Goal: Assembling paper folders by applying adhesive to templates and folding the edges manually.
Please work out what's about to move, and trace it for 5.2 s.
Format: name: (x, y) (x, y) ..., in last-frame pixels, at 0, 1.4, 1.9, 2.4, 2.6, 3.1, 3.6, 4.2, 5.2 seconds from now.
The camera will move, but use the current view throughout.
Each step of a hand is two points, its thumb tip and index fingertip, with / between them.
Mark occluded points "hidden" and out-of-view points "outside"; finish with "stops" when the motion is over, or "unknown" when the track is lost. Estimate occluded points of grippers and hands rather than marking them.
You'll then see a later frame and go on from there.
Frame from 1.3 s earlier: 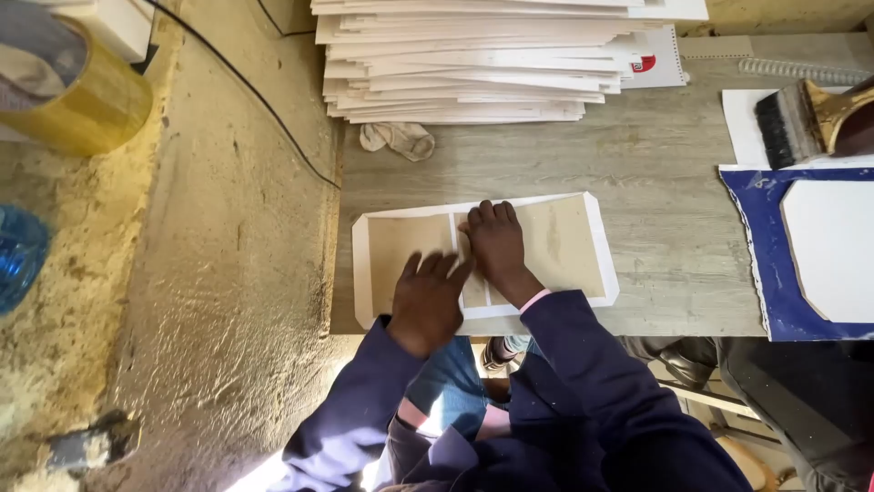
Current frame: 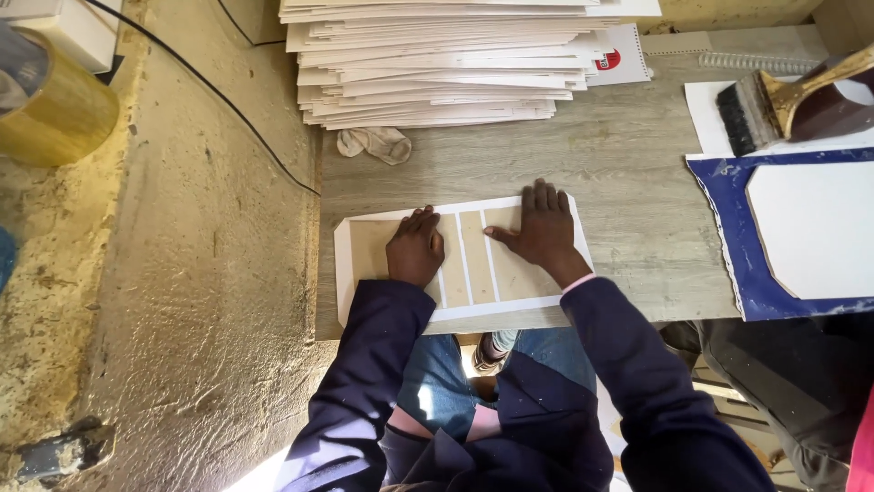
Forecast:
white paper-covered cardboard folder: (467, 262) (458, 260) (463, 260) (463, 262) (461, 264) (464, 258) (471, 328) (470, 315) (477, 301)
small off-white cloth rag: (374, 144) (535, 166) (434, 171) (365, 182) (344, 194) (444, 145) stops
left hand: (433, 231)/(437, 216) (405, 219)/(388, 200) (397, 219)/(392, 204) (404, 228)/(398, 218) (409, 228)/(406, 231) (387, 348)/(398, 343) (382, 292)/(358, 284) (375, 244)/(359, 239) (398, 194)/(405, 190)
right hand: (487, 230)/(526, 191) (537, 208)/(537, 195) (448, 199)/(447, 190) (384, 198)/(382, 200) (365, 214)/(364, 212) (470, 181)/(478, 161) (492, 276)/(506, 283) (507, 241)/(500, 248) (521, 177)/(525, 169)

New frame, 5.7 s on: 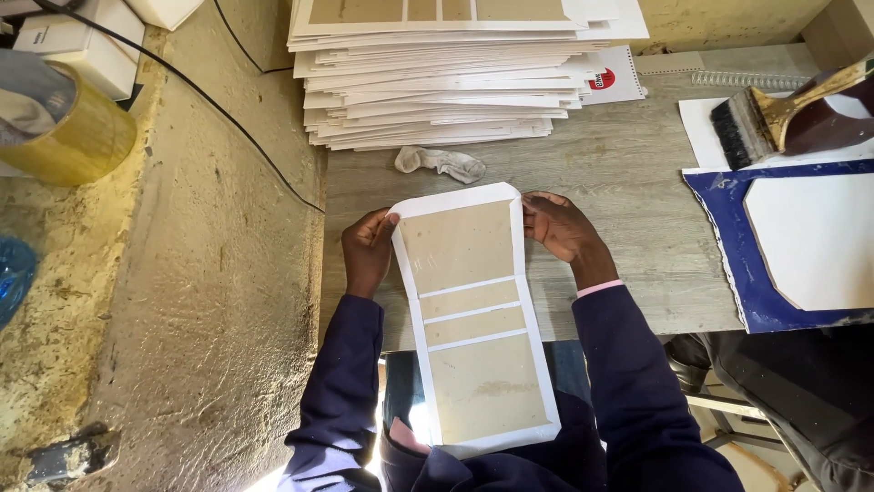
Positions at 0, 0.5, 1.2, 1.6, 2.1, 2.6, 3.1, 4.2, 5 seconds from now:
small off-white cloth rag: (440, 163) (440, 163) (440, 163) (440, 163) (440, 163) (440, 163) (399, 186) (525, 165) (525, 165)
left hand: (391, 213)/(398, 208) (396, 227)/(400, 217) (403, 232)/(409, 226) (412, 216)/(411, 213) (427, 238)/(424, 225) (429, 240)/(429, 222) (427, 236)/(432, 224) (375, 265)/(383, 254) (387, 221)/(394, 213)
right hand: (520, 198)/(516, 199) (517, 199)/(517, 203) (524, 205)/(518, 206) (475, 218)/(480, 200) (444, 234)/(445, 224) (446, 235)/(481, 208) (421, 205)/(419, 209) (436, 401)/(445, 385) (514, 209)/(510, 205)

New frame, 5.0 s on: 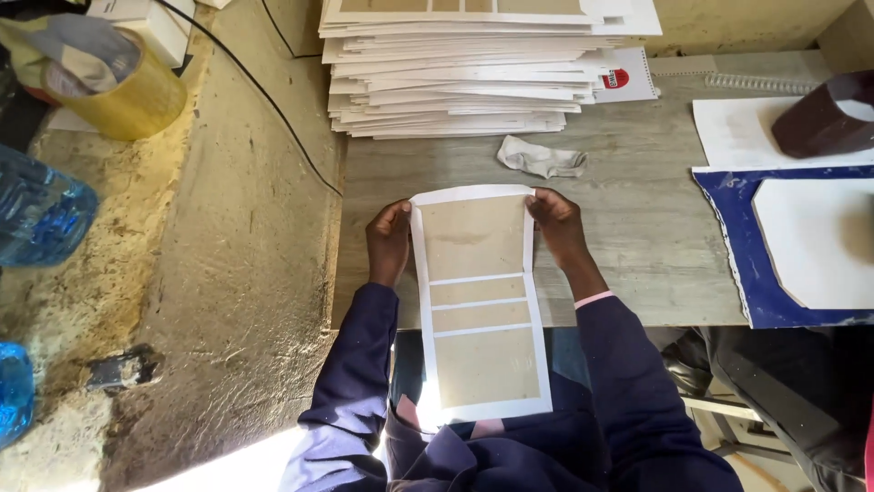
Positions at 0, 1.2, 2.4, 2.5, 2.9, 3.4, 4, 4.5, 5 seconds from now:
white paper-covered cardboard folder: (479, 303) (480, 311) (489, 310) (492, 309) (492, 312) (491, 307) (491, 310) (500, 314) (462, 150)
small off-white cloth rag: (541, 159) (541, 159) (541, 159) (541, 159) (541, 159) (530, 151) (514, 193) (573, 198) (577, 203)
left hand: (406, 205)/(412, 198) (408, 217)/(408, 208) (422, 237)/(431, 224) (423, 243)/(430, 226) (440, 237)/(441, 223) (439, 234)/(439, 223) (435, 249)/(435, 240) (447, 308)/(453, 320) (478, 219)/(486, 170)
right hand: (528, 199)/(524, 195) (529, 198)/(527, 203) (448, 233)/(454, 204) (453, 229)/(457, 207) (453, 238)/(478, 203) (525, 161)/(527, 154) (525, 201)/(525, 201) (579, 213)/(576, 210) (577, 213)/(576, 211)

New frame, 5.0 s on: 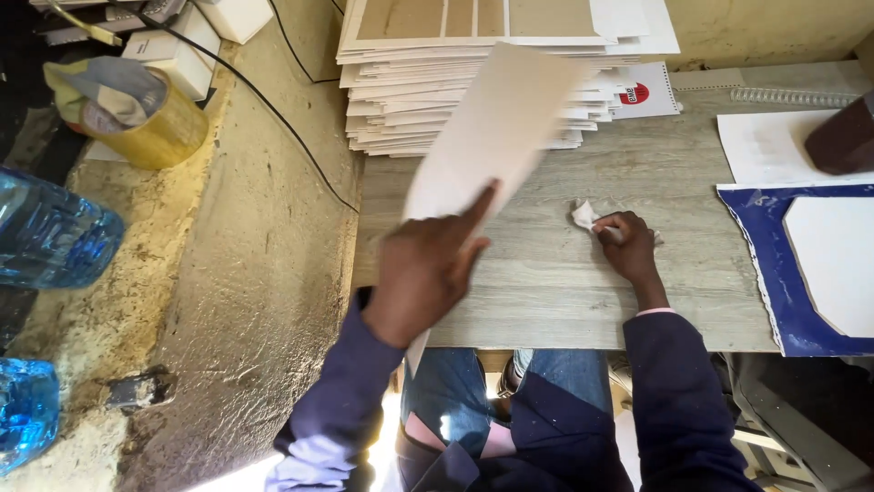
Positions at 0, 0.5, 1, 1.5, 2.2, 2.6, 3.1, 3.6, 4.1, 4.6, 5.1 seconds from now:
white paper-covered cardboard folder: (471, 171) (485, 250) (484, 246) (483, 243) (484, 244) (483, 242) (487, 242) (483, 244) (493, 245) (487, 247) (484, 255)
small off-white cloth rag: (595, 219) (510, 272) (472, 189) (464, 227) (459, 258) (454, 260) (463, 242) (563, 245) (397, 233) (467, 242) (468, 276)
left hand: (487, 240)/(495, 191) (473, 247)/(453, 226) (471, 245)/(455, 229) (459, 244)/(449, 226) (449, 249)/(443, 230) (435, 245)/(426, 224) (450, 250)/(444, 229) (451, 250)/(447, 230) (469, 275)/(467, 274) (405, 246)/(405, 238) (429, 251)/(406, 230)
right hand: (596, 229)/(595, 227) (525, 283)/(523, 282) (489, 198)/(489, 204) (486, 228)/(487, 234) (475, 264)/(471, 265) (479, 281)/(474, 279) (477, 247)/(476, 247) (578, 267)/(581, 269) (409, 243)/(400, 234) (469, 244)/(467, 241) (489, 294)/(488, 295)

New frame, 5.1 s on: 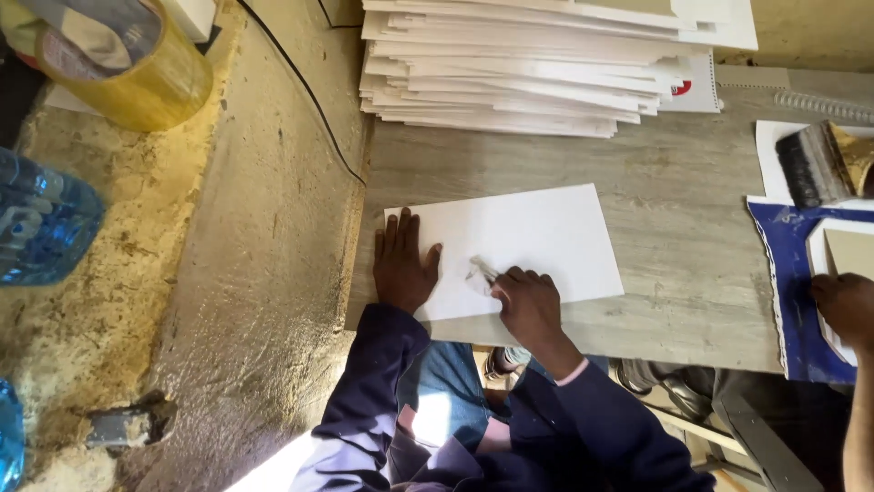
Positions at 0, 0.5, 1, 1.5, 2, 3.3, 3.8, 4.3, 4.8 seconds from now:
small off-white cloth rag: (481, 275) (495, 264) (513, 200) (458, 243) (601, 238) (604, 186) (539, 261) (535, 218) (458, 313)
left hand: (441, 244)/(417, 217) (439, 242)/(415, 217) (441, 246)/(416, 218) (443, 246)/(418, 218) (439, 246)/(420, 219) (421, 250)/(416, 224) (429, 249)/(405, 219) (431, 246)/(404, 216) (460, 312)/(443, 259)
right hand: (498, 293)/(497, 294) (510, 287)/(507, 291) (526, 214)/(526, 217) (475, 255)/(473, 259) (601, 261)/(600, 264) (603, 202)/(612, 204) (539, 283)/(544, 281) (529, 230)/(528, 235) (459, 289)/(456, 282)

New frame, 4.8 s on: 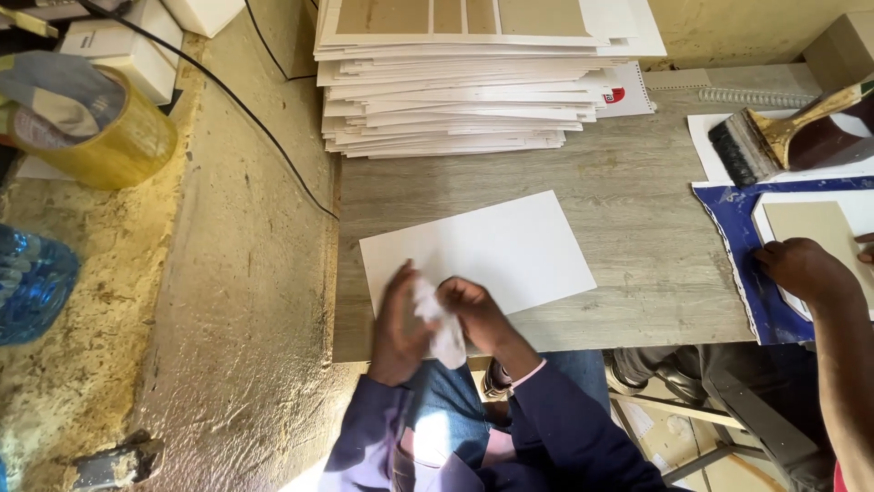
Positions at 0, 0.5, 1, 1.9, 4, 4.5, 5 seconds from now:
white paper-covered cardboard folder: (475, 265) (475, 265) (475, 265) (532, 307) (504, 293) (499, 294) (490, 294)
small off-white cloth rag: (440, 325) (491, 341) (405, 149) (432, 207) (432, 207) (432, 207) (439, 208)
left hand: (441, 324)/(418, 276) (484, 296)/(490, 305) (430, 196)/(411, 178) (461, 326)/(452, 300) unknown
right hand: (439, 304)/(435, 297) (459, 328)/(463, 325) (485, 372)/(475, 373) (555, 341)/(552, 352) (539, 317)/(538, 360) (529, 327)/(509, 356) (526, 380)/(505, 355)

